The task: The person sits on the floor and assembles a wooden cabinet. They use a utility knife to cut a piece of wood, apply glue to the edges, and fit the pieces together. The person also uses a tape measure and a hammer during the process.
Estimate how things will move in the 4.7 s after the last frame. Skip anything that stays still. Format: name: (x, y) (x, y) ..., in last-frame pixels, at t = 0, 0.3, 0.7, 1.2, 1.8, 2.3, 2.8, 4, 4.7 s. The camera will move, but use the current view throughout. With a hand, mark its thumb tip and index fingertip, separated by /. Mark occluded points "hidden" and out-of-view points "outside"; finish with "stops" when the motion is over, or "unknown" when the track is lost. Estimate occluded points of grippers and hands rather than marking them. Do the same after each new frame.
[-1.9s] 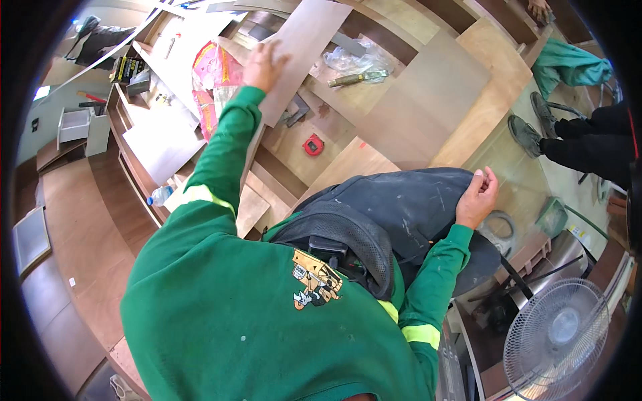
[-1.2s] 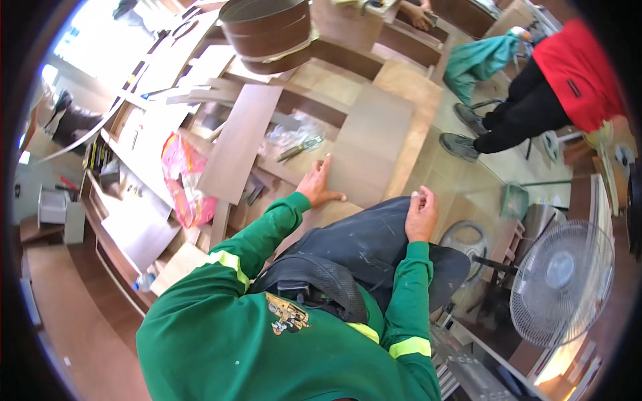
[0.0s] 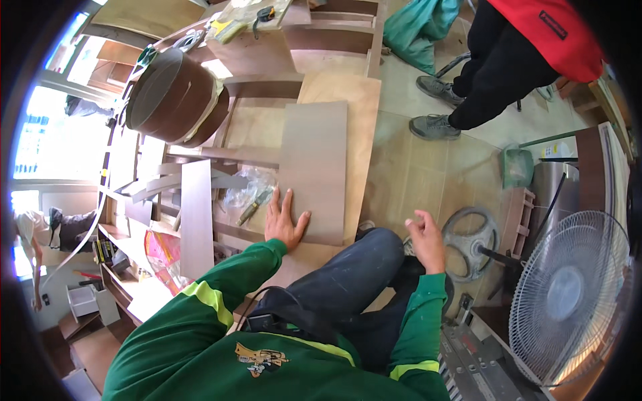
left hand: (307, 215)/(289, 191) (307, 211)/(288, 187) (314, 205)/(296, 181) (266, 197)/(253, 174) (180, 246)/(171, 226) (124, 248)/(118, 219) unknown
right hand: (411, 221)/(419, 214) (414, 200)/(424, 196) (420, 221)/(426, 217) (429, 202)/(431, 198) (370, 165)/(379, 160) (378, 191)/(392, 183) (393, 224)/(410, 217) (448, 291)/(456, 277) unknown

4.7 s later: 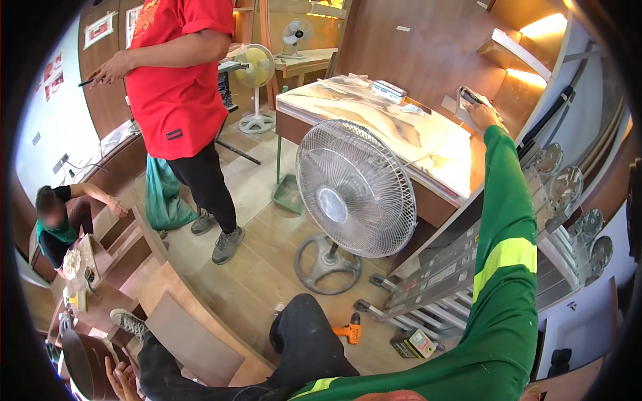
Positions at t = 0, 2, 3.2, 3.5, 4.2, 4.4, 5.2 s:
left hand: (115, 370)/(106, 357) (172, 346)/(161, 325) unknown
right hand: (471, 106)/(472, 105) (509, 304)/(506, 291) outside outside (256, 268)/(260, 265) (235, 284)/(245, 276) (235, 286)/(241, 273)

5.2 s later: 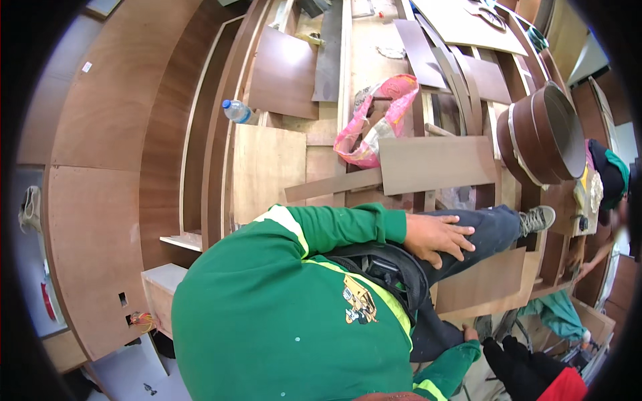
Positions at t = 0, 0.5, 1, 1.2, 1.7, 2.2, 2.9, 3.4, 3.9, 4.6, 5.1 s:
flat grey metal scraper blade: hidden hidden hidden hidden hidden hidden hidden (237, 228) (237, 228) (237, 228) (230, 122)
narrow brown laminate strip: (333, 184) (333, 184) (333, 184) (333, 184) (333, 184) (345, 198) (349, 221) stops
left hand: (435, 266)/(460, 260) (389, 116)/(374, 88) (339, 103)/(333, 93) (344, 105)/(335, 95) (369, 128)/(356, 105) (375, 202)/(376, 177) (256, 162)/(234, 148) (317, 164)/(289, 140) (232, 166)/(238, 163) (247, 213)/(243, 211) (185, 100)/(188, 96)

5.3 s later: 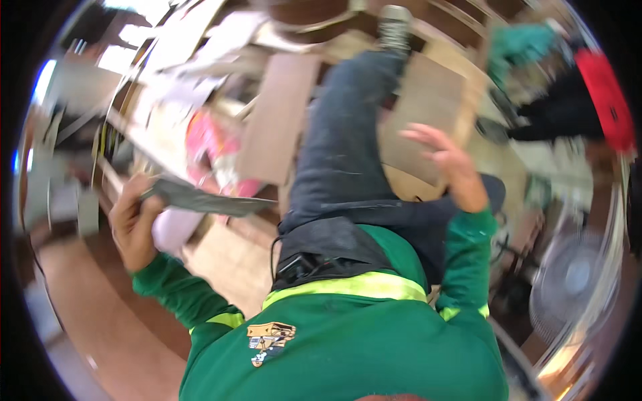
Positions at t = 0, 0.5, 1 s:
flat grey metal scraper blade: (206, 198) (469, 193) (469, 179)
left hand: (159, 196)/(156, 182) (466, 135)/(461, 110) (449, 142)/(443, 110)
right hand: (442, 152)/(418, 128) (491, 207)/(480, 178) (483, 182)/(473, 170)

